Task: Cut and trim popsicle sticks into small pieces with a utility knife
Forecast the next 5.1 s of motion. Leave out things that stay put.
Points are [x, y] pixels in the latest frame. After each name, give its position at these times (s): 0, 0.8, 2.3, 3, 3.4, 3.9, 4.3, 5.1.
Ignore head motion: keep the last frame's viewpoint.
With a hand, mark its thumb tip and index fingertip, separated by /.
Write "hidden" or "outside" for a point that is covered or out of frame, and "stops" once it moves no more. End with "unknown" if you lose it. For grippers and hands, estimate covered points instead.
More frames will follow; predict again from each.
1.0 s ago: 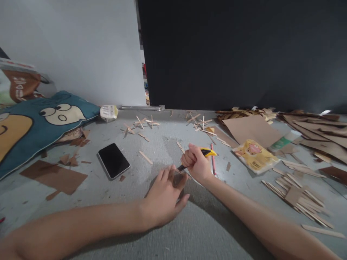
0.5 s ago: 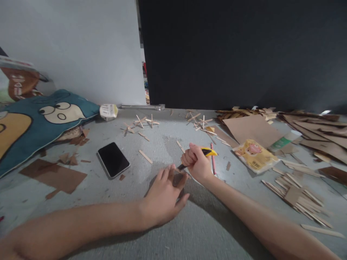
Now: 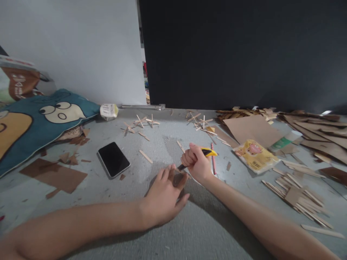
yellow and black utility knife: [197, 159] [197, 158] [199, 156] [199, 154] [196, 157] [196, 160] [193, 167] [200, 181]
short wooden popsicle stick piece: hidden hidden [181, 168] [177, 163] [178, 167] [168, 158] [168, 156] [173, 160]
left hand: [218, 194]/[216, 175] [217, 193]/[216, 174] [215, 203]/[209, 206] [215, 202]/[209, 204] [214, 199]/[210, 206] [211, 164]/[205, 151] [211, 162]/[204, 151] [210, 168]/[210, 160]
right hand: [218, 142]/[227, 161] [216, 141]/[225, 160] [217, 145]/[229, 161] [216, 145]/[230, 160] [215, 146]/[227, 161] [227, 146]/[226, 164] [214, 157]/[206, 161] [221, 169]/[210, 166]

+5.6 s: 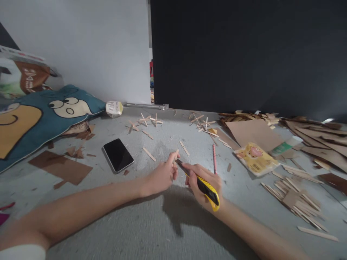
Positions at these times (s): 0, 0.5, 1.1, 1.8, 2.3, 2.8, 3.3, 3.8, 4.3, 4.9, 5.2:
yellow and black utility knife: [199, 181] [197, 179] [195, 177] [195, 176] [195, 178] [195, 180] [192, 177] [182, 183] [183, 188] [202, 169] [202, 173]
short wooden popsicle stick piece: [176, 158] [175, 158] [173, 157] [173, 157] [172, 157] [173, 158] [172, 156] [173, 154] [176, 156] [173, 152] [174, 152]
left hand: [208, 177]/[211, 160] [208, 176]/[211, 160] [207, 172]/[209, 159] [207, 170]/[209, 157] [208, 171]/[209, 156] [208, 174]/[210, 155] [208, 169]/[209, 154] [212, 168]/[209, 152] [213, 162]/[212, 158] [211, 157]/[208, 155] [210, 158]/[205, 158]
right hand: [221, 171]/[209, 166] [217, 168]/[207, 166] [216, 165]/[206, 166] [215, 165]/[206, 165] [215, 166]/[206, 165] [216, 167]/[206, 166] [214, 166]/[206, 163] [211, 176]/[201, 167] [212, 178]/[202, 170] [228, 161]/[219, 153] [225, 167]/[217, 159]

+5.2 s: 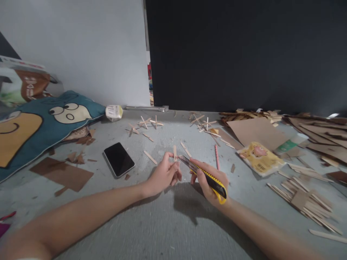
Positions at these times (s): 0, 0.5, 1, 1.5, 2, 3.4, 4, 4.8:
yellow and black utility knife: [204, 176] [204, 179] [204, 179] [199, 183] [201, 179] [202, 171] [202, 169] [202, 165]
left hand: [212, 160]/[207, 161] [212, 162]/[208, 162] [211, 159]/[209, 162] [210, 156]/[207, 162] [209, 155]/[205, 161] [205, 152]/[206, 165] stops
right hand: [227, 169]/[219, 161] [225, 172]/[215, 163] [226, 171]/[217, 162] [221, 176]/[213, 162] [222, 172]/[214, 162] [225, 164]/[217, 157] [226, 162]/[218, 156] [225, 158]/[219, 155]

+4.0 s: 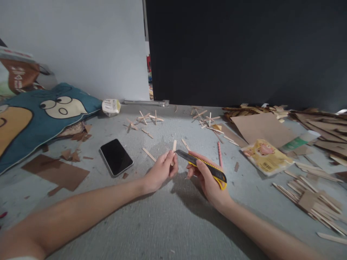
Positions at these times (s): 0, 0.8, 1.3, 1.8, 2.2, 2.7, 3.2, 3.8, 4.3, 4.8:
yellow and black utility knife: [202, 167] [202, 163] [216, 172] [217, 153] [223, 149] [204, 150] [201, 152] [200, 151] [198, 153] [200, 155]
short wooden popsicle stick piece: [174, 150] [174, 150] [175, 152] [186, 170] [186, 169] [181, 167] stops
left hand: [206, 148]/[205, 162] [206, 149]/[204, 161] [207, 151]/[207, 164] [217, 170]/[222, 171] [214, 180]/[220, 177] [218, 178]/[218, 161] [216, 178]/[215, 158] stops
right hand: [227, 160]/[219, 153] [227, 156]/[220, 152] [237, 158]/[226, 158] [239, 145]/[242, 153] [250, 135]/[257, 149] [228, 138]/[239, 154] [224, 140]/[234, 155] [224, 139]/[234, 155] [216, 144]/[230, 158] [220, 146]/[233, 160]

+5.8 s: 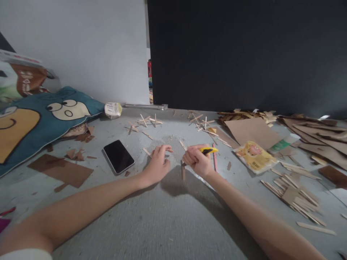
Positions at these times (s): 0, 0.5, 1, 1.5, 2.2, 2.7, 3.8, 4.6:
left hand: [195, 160]/[202, 150] [193, 160]/[201, 150] [215, 183]/[216, 168] [214, 183]/[216, 168] [215, 184]/[214, 169] [216, 185]/[213, 169] [216, 184]/[213, 168] [215, 183]/[215, 166]
right hand: [215, 147]/[229, 161] [213, 149]/[226, 163] [216, 149]/[228, 163] [216, 148]/[228, 162] [217, 149]/[229, 163] [215, 149]/[227, 162] [225, 137]/[234, 150] [220, 147]/[230, 162]

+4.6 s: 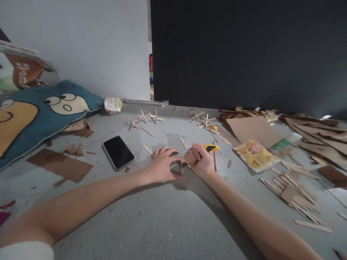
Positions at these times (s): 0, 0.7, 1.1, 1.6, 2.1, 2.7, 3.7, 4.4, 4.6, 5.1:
yellow and black utility knife: [200, 154] [200, 154] [199, 157] [196, 156] [197, 157] [196, 156] [196, 156] [205, 155] [199, 155] [214, 163]
short wooden popsicle stick piece: [182, 168] [182, 168] [182, 169] [179, 166] [179, 166] [180, 167] [180, 167] [179, 155] [176, 157] [177, 153]
left hand: [215, 179]/[215, 163] [215, 179]/[214, 164] [216, 180]/[214, 165] [208, 165]/[214, 151] [194, 157]/[199, 145] [193, 156]/[198, 145] [192, 157]/[197, 145] [216, 164]/[217, 159] [216, 161]/[216, 158] [213, 158]/[208, 156]
right hand: [220, 144]/[231, 159] [220, 144]/[231, 160] [215, 149]/[228, 164] [215, 148]/[228, 163] [215, 149]/[227, 163] [214, 149]/[226, 162] [212, 150]/[225, 162] [226, 143]/[235, 165] [221, 144]/[223, 162] [225, 151]/[217, 154]

